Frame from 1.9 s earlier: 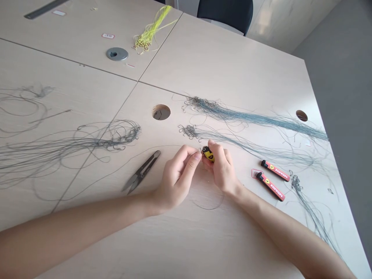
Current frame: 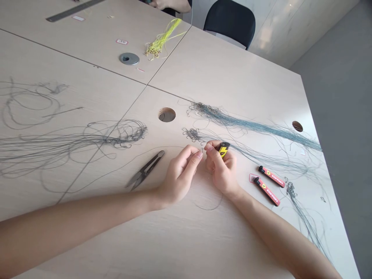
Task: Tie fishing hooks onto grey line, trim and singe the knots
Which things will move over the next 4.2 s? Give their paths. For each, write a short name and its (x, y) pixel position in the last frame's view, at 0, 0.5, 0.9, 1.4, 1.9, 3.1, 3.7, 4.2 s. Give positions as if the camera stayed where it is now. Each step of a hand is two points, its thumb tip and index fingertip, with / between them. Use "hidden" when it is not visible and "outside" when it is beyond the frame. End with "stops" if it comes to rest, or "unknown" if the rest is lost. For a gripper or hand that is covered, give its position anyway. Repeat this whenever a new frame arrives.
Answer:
yellow lighter: (223, 150) (223, 148) (217, 150) (210, 154) (210, 152) hidden (220, 150) (237, 159)
grey fishing line with hook: (203, 150) (202, 150) (204, 153) (203, 150) (202, 150) (200, 148) (205, 156) (217, 167)
left hand: (203, 152)/(198, 165) (203, 151)/(196, 164) (204, 154)/(202, 164) (204, 152)/(199, 163) (204, 151)/(200, 163) (200, 150)/(199, 160) (208, 162)/(199, 172) (214, 174)/(206, 154)

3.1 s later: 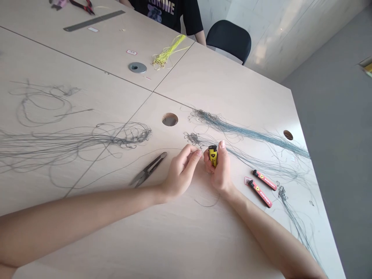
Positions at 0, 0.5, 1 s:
yellow lighter: hidden (219, 152) (233, 160)
grey fishing line with hook: (201, 150) (205, 157) (215, 167)
left hand: (201, 152)/(199, 161) (208, 162)/(200, 171) (213, 173)/(207, 156)

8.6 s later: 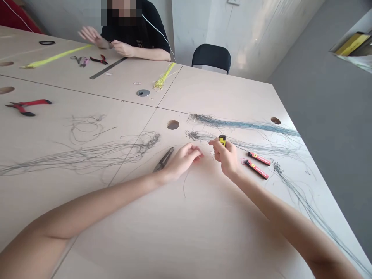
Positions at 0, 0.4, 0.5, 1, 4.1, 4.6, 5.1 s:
yellow lighter: (223, 142) (216, 152) (217, 152) (212, 159) hidden hidden (233, 139)
right hand: (211, 141)/(212, 145) (204, 147)/(206, 154) (204, 149)/(205, 155) (202, 158)/(202, 159) unknown

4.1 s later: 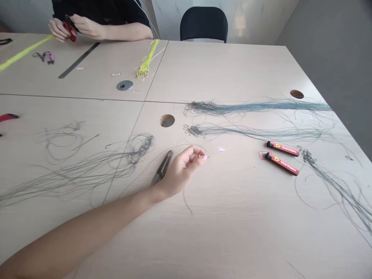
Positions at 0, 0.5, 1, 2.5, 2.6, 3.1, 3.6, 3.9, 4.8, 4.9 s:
yellow lighter: hidden hidden (252, 131) (225, 149) (225, 149) (228, 140) (203, 159) (195, 158) stops
black thread snips: (162, 168) (162, 168) (162, 168) (162, 168) (162, 168) (162, 168) (162, 168) (162, 168) (182, 128) (205, 136)
grey fishing line with hook: (206, 157) (207, 157) (208, 156) (205, 151) (204, 151) (203, 153) (228, 241) (231, 252) (217, 205) (201, 166)
left hand: (207, 155)/(203, 159) (207, 156)/(204, 159) (207, 155)/(204, 158) (205, 152)/(204, 158) (204, 151)/(203, 158) (202, 152)/(198, 159) (223, 250)/(222, 258) (225, 260)/(225, 266) (214, 206)/(211, 210) (201, 170)/(197, 175)

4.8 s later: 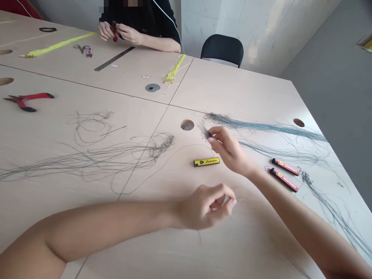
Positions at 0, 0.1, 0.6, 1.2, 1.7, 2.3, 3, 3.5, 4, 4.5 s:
black thread snips: (207, 133) (224, 144) (225, 158) (227, 169) (224, 170) (223, 166) (223, 167) (214, 150) (206, 137) (182, 135)
grey fishing line with hook: (235, 201) (223, 167) (213, 151) (214, 153) (216, 154) (216, 155) (216, 155) (220, 171) (231, 199) (232, 195)
left hand: (232, 203)/(229, 206) (223, 170)/(218, 175) (213, 153)/(211, 160) (214, 155)/(209, 162) (216, 157)/(214, 163) (216, 158)/(214, 164) (215, 159)/(213, 164) (219, 168)/(214, 173) (228, 203)/(223, 207) (228, 201)/(220, 202)
right hand: (208, 141)/(205, 140) (226, 137)/(219, 141) (226, 150)/(219, 165) (230, 160)/(224, 177) (222, 156)/(220, 172) (222, 155)/(222, 171) (222, 155)/(222, 173) (225, 173)/(237, 190) (203, 140)/(205, 141) (180, 139)/(180, 135)

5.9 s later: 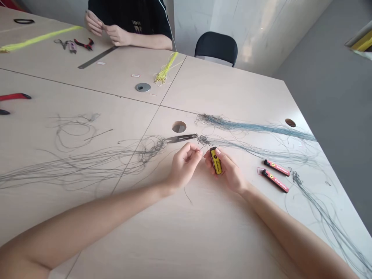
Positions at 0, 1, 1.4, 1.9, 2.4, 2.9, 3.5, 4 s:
grey fishing line with hook: (201, 150) (210, 158) stops
left hand: (202, 151)/(198, 158) (208, 163)/(207, 166) stops
right hand: (215, 148)/(206, 159) (218, 148)/(222, 170) stops

